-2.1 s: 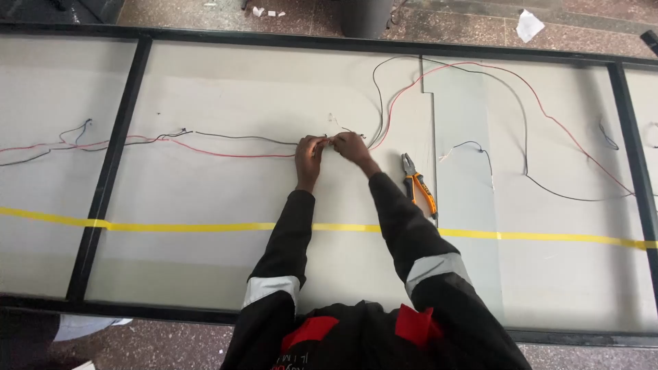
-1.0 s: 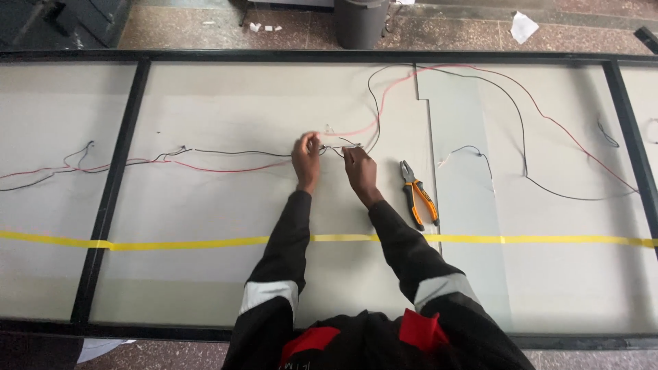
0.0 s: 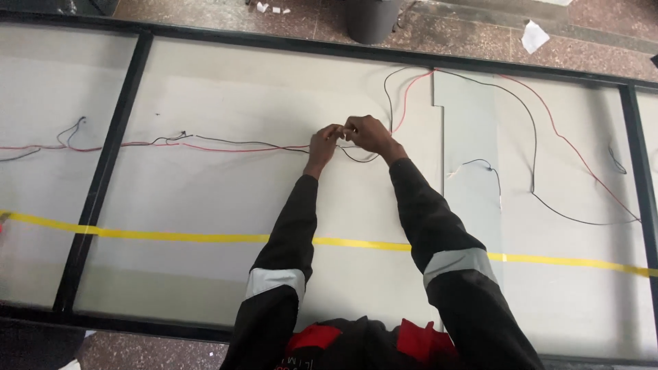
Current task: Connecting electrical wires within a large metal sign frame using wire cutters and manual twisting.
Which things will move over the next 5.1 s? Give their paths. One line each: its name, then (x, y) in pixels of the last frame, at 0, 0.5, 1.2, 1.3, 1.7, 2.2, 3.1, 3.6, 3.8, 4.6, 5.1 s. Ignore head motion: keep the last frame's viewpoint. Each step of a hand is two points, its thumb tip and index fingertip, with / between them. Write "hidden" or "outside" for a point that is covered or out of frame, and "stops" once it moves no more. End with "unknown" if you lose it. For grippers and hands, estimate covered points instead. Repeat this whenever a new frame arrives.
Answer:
long red wire: (399, 123) (406, 135) (407, 138) (405, 141) (409, 141) (407, 146) (401, 148) (397, 145) (399, 146) (400, 148) (397, 153)
long black wire: (362, 160) (362, 165) (364, 168) (362, 168) (364, 168) (395, 137) (393, 138) (386, 138) stops
left hand: (341, 128)/(346, 130) (345, 133)/(349, 138) (354, 141)/(348, 138) (355, 141)/(349, 139) (355, 142)/(355, 140) (358, 144)/(353, 144) (348, 146)/(349, 147) (340, 144)/(339, 145) (341, 145)/(341, 145) (344, 149)/(344, 149) (340, 149)/(335, 153)
right hand: (344, 133)/(346, 134) (348, 129)/(348, 127) (350, 133)/(356, 134) (351, 133)/(356, 134) (353, 136)/(356, 140) (356, 156)/(356, 152) (355, 145)/(355, 140) (345, 154)/(347, 151) (342, 154)/(346, 153) (350, 148)/(349, 149) (344, 158)/(348, 153)

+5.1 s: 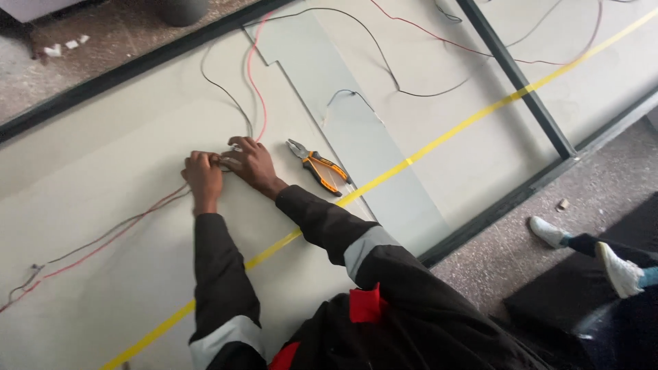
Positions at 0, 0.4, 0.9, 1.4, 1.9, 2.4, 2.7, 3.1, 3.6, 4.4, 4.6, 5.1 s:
long red wire: (264, 123) (264, 122) (264, 116) (264, 116) (268, 118) (266, 120) (244, 139) (277, 137) (416, 44) (394, 67) (401, 65) (448, 67)
long black wire: (248, 121) (248, 121) (248, 121) (248, 121) (248, 121) (248, 121) (248, 121) (248, 121) (476, 72) (459, 66) (453, 64) (444, 68)
left hand: (214, 154)/(214, 159) (215, 158)/(222, 153) (207, 147)/(212, 142) (209, 145)/(215, 147) (210, 148)/(213, 142) (219, 149)/(216, 147) (210, 157)/(192, 137) (363, 123)/(372, 110) (468, 84)/(463, 53) (479, 61)/(468, 52) (479, 60)/(468, 57) (472, 66)/(465, 42)
right hand: (221, 161)/(222, 153) (225, 157)/(224, 155) (221, 141)/(222, 143) (224, 153)/(219, 142) (222, 160)/(218, 148) (224, 146)/(226, 143) (278, 126)/(275, 116) (523, 64)/(528, 38) (528, 57)/(519, 54) (533, 51)/(529, 24) (507, 61)/(510, 51) (529, 34)/(523, 27)

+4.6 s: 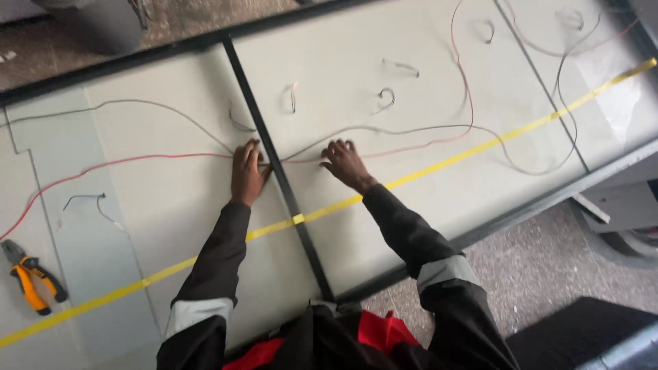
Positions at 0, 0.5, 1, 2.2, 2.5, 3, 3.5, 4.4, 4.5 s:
long red wire: (195, 155) (287, 154) (306, 144) (450, 118) (440, 115) (464, 112) (540, 65) (535, 48) (530, 43)
long black wire: (303, 149) (303, 148) (310, 141) (438, 97) (481, 91) (408, 129) (424, 98) (465, 72) (461, 69)
left hand: (275, 163)/(262, 159) (271, 167)/(258, 143) (261, 174)/(238, 142) (455, 114)/(453, 112) (509, 98)/(501, 100) (527, 94)/(527, 91) (525, 70)/(519, 77) (607, 19)/(610, 23) (598, 15)/(601, 19)
right hand: (321, 164)/(322, 155) (353, 139)/(353, 130) (469, 102)/(477, 102) (576, 67)/(569, 65) (570, 69)/(569, 58) (527, 89)/(528, 89) (649, 23)/(657, 31) (620, 23)/(621, 25) (626, 11)/(624, 19)

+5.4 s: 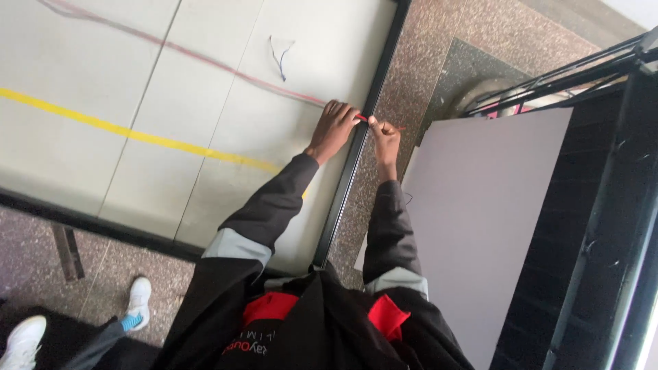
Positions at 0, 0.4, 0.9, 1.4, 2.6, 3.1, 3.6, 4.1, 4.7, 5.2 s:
long red wire: (242, 75) (243, 69) (247, 70) (249, 69) (260, 88) (241, 77) (198, 56) (185, 54) (194, 88) (198, 86)
long black wire: (226, 70) (222, 57) (256, 79) (261, 77) (242, 81) (215, 65) (180, 49) (229, 75) (239, 105) (173, 77)
left hand: (359, 119)/(360, 110) (359, 109)/(355, 107) (364, 108)/(356, 109) (364, 112)/(346, 105) (346, 113)/(331, 106) (347, 117)/(331, 105) (349, 113)/(340, 100) (339, 108)/(341, 91) (346, 150)/(342, 123) (340, 153)/(349, 129)
right hand: (370, 116)/(377, 134) (378, 110)/(373, 126) (379, 121)/(371, 129) (349, 133)/(338, 133) (337, 126)/(344, 112) (355, 117)/(361, 101) (344, 129)/(349, 116) (330, 121)/(350, 114) (350, 127)/(357, 126) (357, 116)/(352, 126)

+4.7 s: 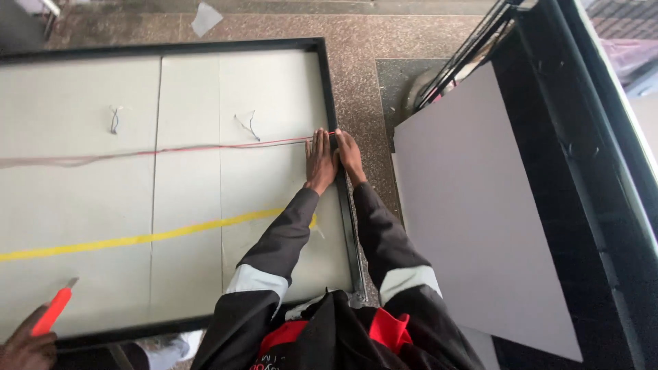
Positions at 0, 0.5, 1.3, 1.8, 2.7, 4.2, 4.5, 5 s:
long red wire: (211, 147) (210, 148) (209, 149) (168, 138) (167, 148) (19, 129) stops
long black wire: (247, 147) (189, 151) (223, 148) (194, 137) (135, 152) outside stops
left hand: (340, 148)/(327, 129) (336, 152)/(334, 131) (313, 147)/(286, 131) (296, 140)/(274, 125) (298, 148)/(272, 133) (56, 359)/(79, 337) outside outside
right hand: (334, 126)/(339, 128) (335, 123)/(335, 135) (338, 125)/(345, 132) (325, 128)/(331, 109) (316, 140)/(332, 112) (153, 297)/(154, 294) (171, 283)/(173, 276) (5, 274)/outside

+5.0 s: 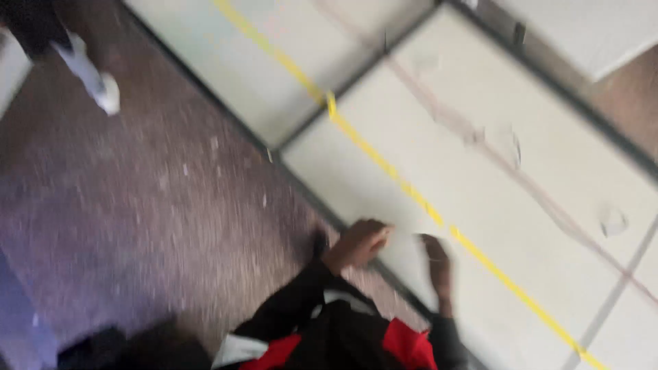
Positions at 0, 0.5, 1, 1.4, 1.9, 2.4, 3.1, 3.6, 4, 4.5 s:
long red wire: (442, 111) (442, 111) (442, 111) (442, 111) outside outside outside outside outside outside
long black wire: (452, 128) (452, 128) (452, 128) (452, 128) (452, 128) outside outside outside outside outside
left hand: (388, 235)/(391, 228) (292, 131)/(291, 118) (229, 73)/(235, 65) (212, 10)/(217, 7) outside outside outside outside outside outside
right hand: (431, 247)/(424, 233) (278, 125)/(284, 113) (224, 60)/(228, 53) outside outside outside outside outside outside outside

